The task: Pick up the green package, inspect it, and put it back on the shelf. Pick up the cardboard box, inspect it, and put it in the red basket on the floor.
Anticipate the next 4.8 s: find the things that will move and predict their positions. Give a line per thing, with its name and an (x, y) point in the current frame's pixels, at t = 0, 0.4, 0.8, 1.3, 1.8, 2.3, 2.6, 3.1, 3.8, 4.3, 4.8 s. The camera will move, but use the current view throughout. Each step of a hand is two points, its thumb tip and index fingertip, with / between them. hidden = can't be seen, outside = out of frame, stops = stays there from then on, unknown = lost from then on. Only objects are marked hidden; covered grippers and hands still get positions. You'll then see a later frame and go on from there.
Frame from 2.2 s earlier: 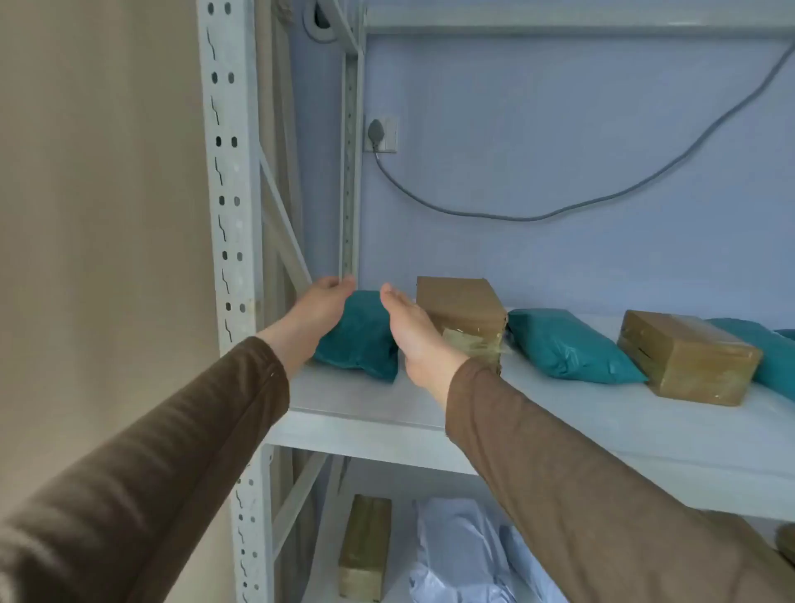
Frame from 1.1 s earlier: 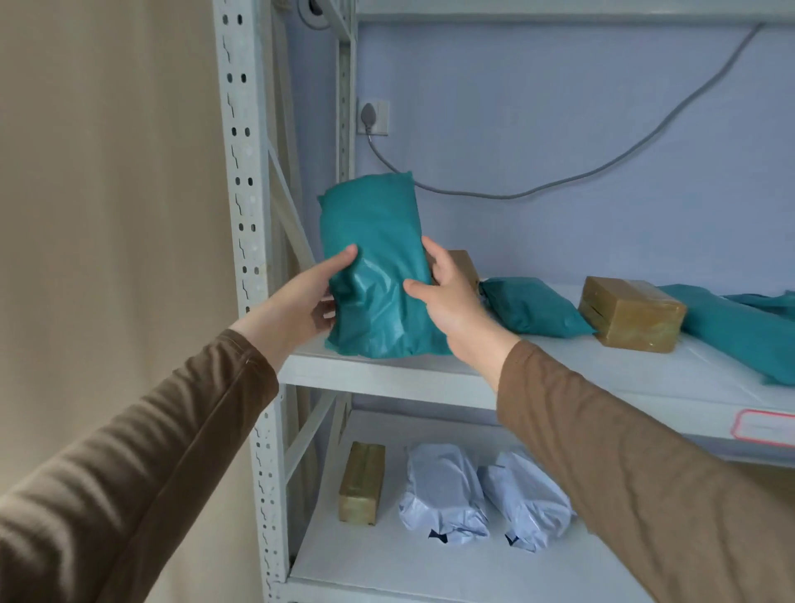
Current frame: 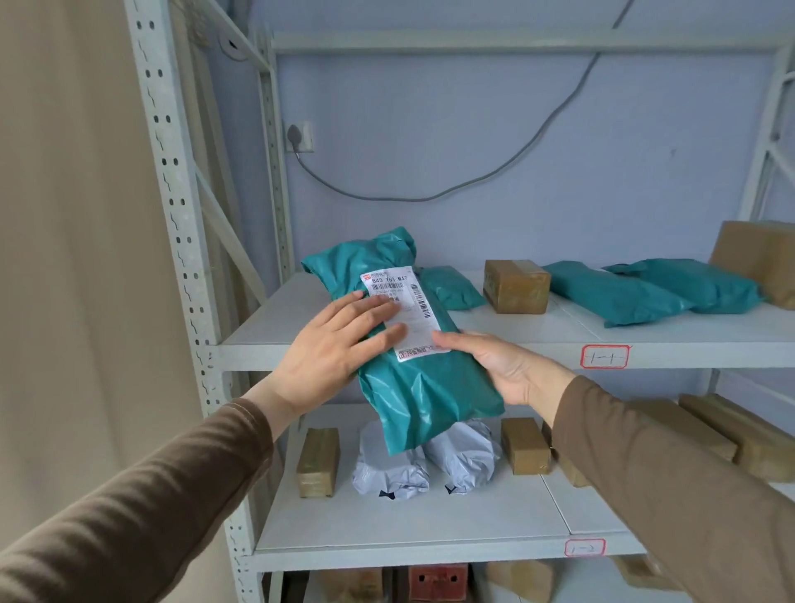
green mailer with white label: (404, 338) (390, 307) (298, 286) (283, 286) (291, 298) stops
medium cardboard box with label: (354, 270) (354, 270) (354, 270) (354, 270) (354, 270) (354, 277) (355, 269) (369, 248) (440, 300) (430, 293) (417, 273)
left hand: (378, 351)/(398, 318) (357, 315)/(359, 322) (293, 290)/(257, 290) (278, 288)/(263, 282) (281, 284)/(250, 279) (339, 249)/(335, 268) (344, 261)/(344, 264) (350, 252)/(354, 271) (410, 338)/(411, 263) (390, 322)/(371, 288) (379, 298)/(388, 288)
right hand: (427, 336)/(413, 344) (401, 328)/(409, 310) (315, 309)/(342, 273) (305, 310)/(303, 284) (315, 303)/(311, 287) (381, 249)/(395, 262) (378, 260)/(389, 267) (418, 238)/(419, 238) (508, 254)/(461, 282) (449, 293)/(461, 266) (438, 307)/(457, 260)

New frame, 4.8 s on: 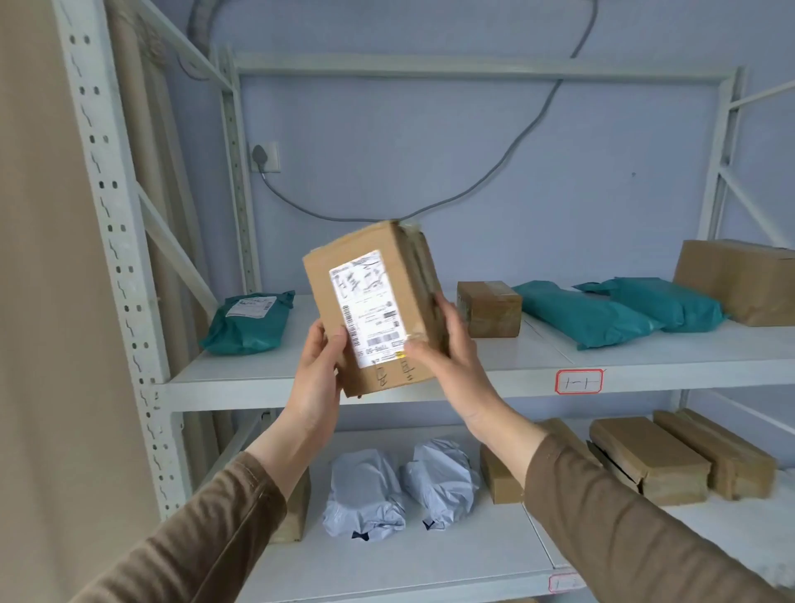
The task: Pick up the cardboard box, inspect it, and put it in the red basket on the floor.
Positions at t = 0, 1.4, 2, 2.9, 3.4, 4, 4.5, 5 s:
medium cardboard box with label: (375, 307) (410, 353) (562, 329) outside outside outside outside outside
left hand: (340, 331)/(350, 319) (369, 351)/(385, 340) (519, 339)/(536, 333) outside outside outside outside outside
right hand: (401, 341)/(421, 290) (461, 270)/(444, 272) (599, 344)/(600, 320) outside outside outside outside outside

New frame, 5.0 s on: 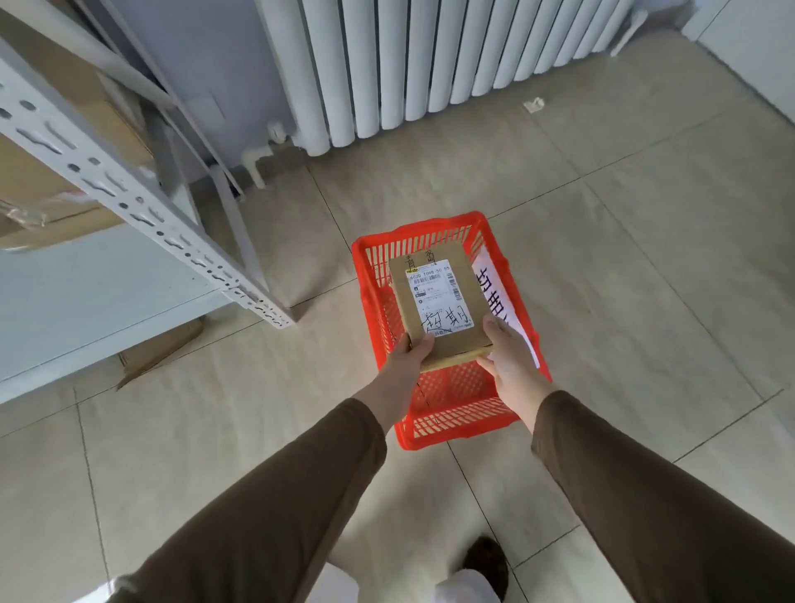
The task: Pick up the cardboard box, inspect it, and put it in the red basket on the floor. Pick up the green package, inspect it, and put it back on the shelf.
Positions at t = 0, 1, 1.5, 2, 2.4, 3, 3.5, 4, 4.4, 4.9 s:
medium cardboard box with label: (440, 305) (414, 309) (402, 328) (402, 328) hidden hidden hidden hidden hidden hidden
left hand: (439, 334)/(432, 328) (403, 337)/(390, 330) (373, 270)/(369, 259) unknown
right hand: (484, 318)/(471, 315) (437, 331)/(438, 324) (410, 269)/(405, 266) unknown

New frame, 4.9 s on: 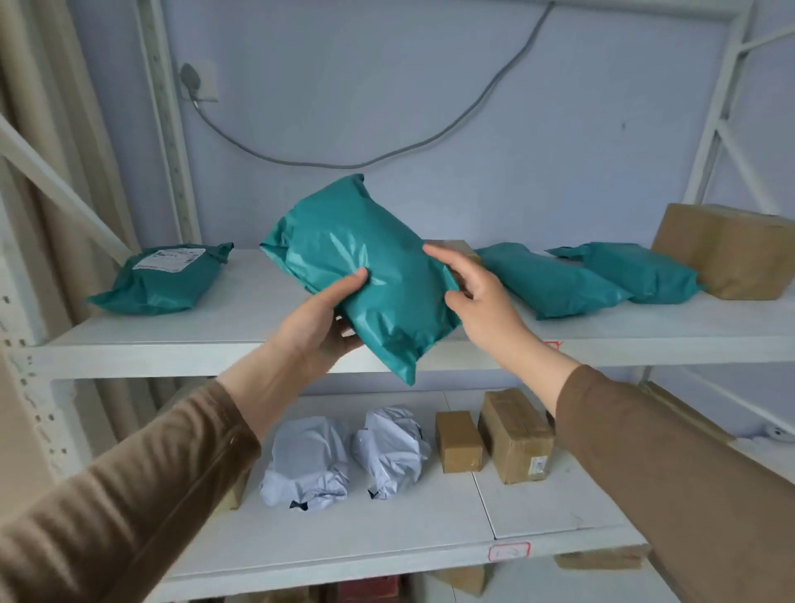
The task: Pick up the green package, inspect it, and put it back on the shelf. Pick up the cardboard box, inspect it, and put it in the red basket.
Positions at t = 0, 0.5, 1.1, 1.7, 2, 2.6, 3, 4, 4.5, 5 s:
small green mailer with white label: (366, 274) (455, 361) (484, 393) (400, 285) (367, 280) (359, 268) (365, 266) (370, 272) stops
small taped cardboard box: (455, 251) (455, 251) (455, 251) (455, 251) (455, 251) (455, 251) (455, 251) (469, 247) (487, 292) (518, 350)
left hand: (370, 276)/(373, 277) (410, 349)/(428, 321) (404, 321)/(384, 248) (388, 298)/(387, 297) (361, 276)/(346, 284) (341, 281)/(331, 271) (339, 275)/(313, 265) (458, 263)/(443, 269) (495, 356)/(453, 285) (441, 385)/(489, 337)
right hand: (450, 299)/(421, 247) (557, 289)/(479, 332) (500, 394)/(483, 356) (443, 289)/(481, 263) (386, 302)/(405, 284) (373, 269)/(376, 270) (396, 272)/(402, 268) (502, 256)/(509, 253) (556, 309)/(530, 307) (574, 361)/(549, 346)

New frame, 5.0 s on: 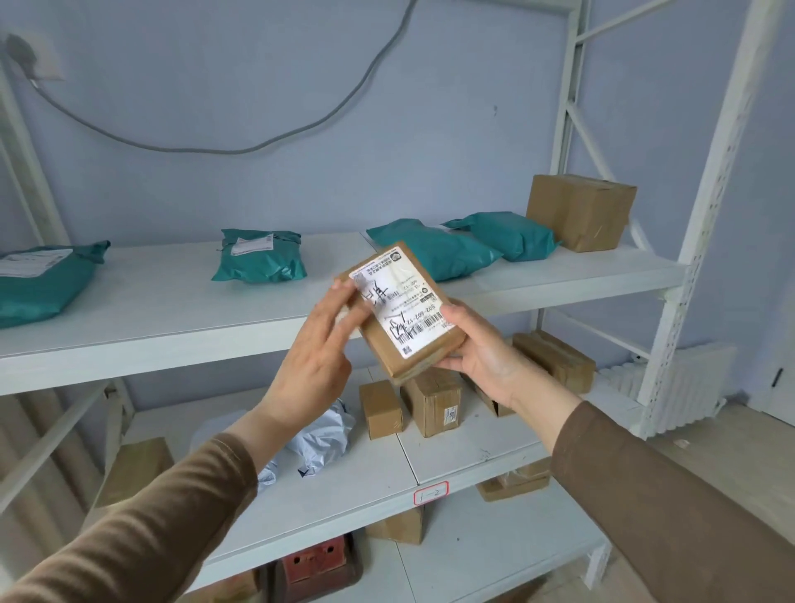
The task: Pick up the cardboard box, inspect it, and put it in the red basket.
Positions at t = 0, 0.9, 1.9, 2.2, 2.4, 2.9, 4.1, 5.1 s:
small taped cardboard box: (401, 310) (408, 310) (586, 381) (707, 426) outside outside outside (764, 551)
left hand: (335, 350)/(367, 299) (386, 318)/(390, 307) (565, 397)/(549, 375) (676, 442)/(665, 424) (769, 477)/(746, 459) outside outside/(784, 554) (745, 587)/(748, 597)
right hand: (438, 309)/(424, 301) (432, 317)/(433, 292) (611, 394)/(614, 394) (733, 447)/(729, 448) outside outside outside (749, 582)/(740, 588)

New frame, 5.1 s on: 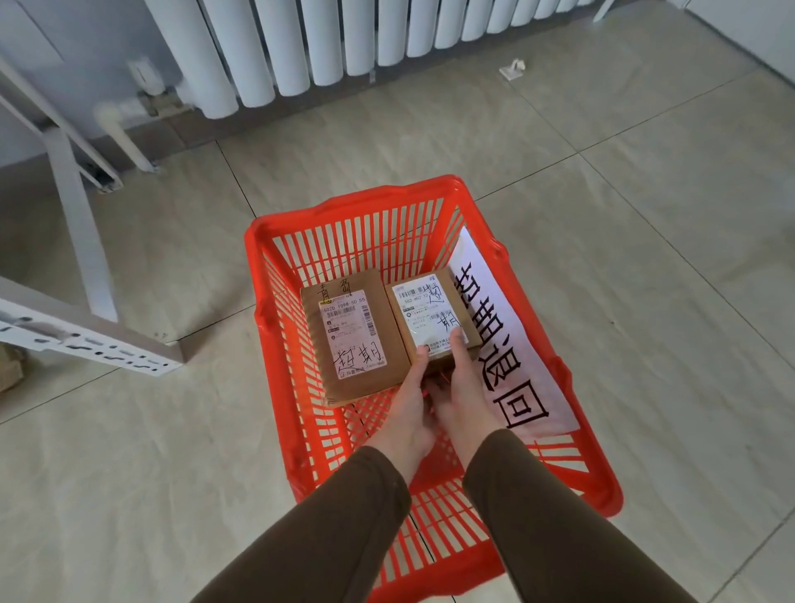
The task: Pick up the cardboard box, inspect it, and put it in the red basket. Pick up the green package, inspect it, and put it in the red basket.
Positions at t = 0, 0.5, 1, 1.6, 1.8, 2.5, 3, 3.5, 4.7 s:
right hand: (452, 333)/(435, 343) (437, 323)/(418, 339) (428, 345)/(429, 353) unknown

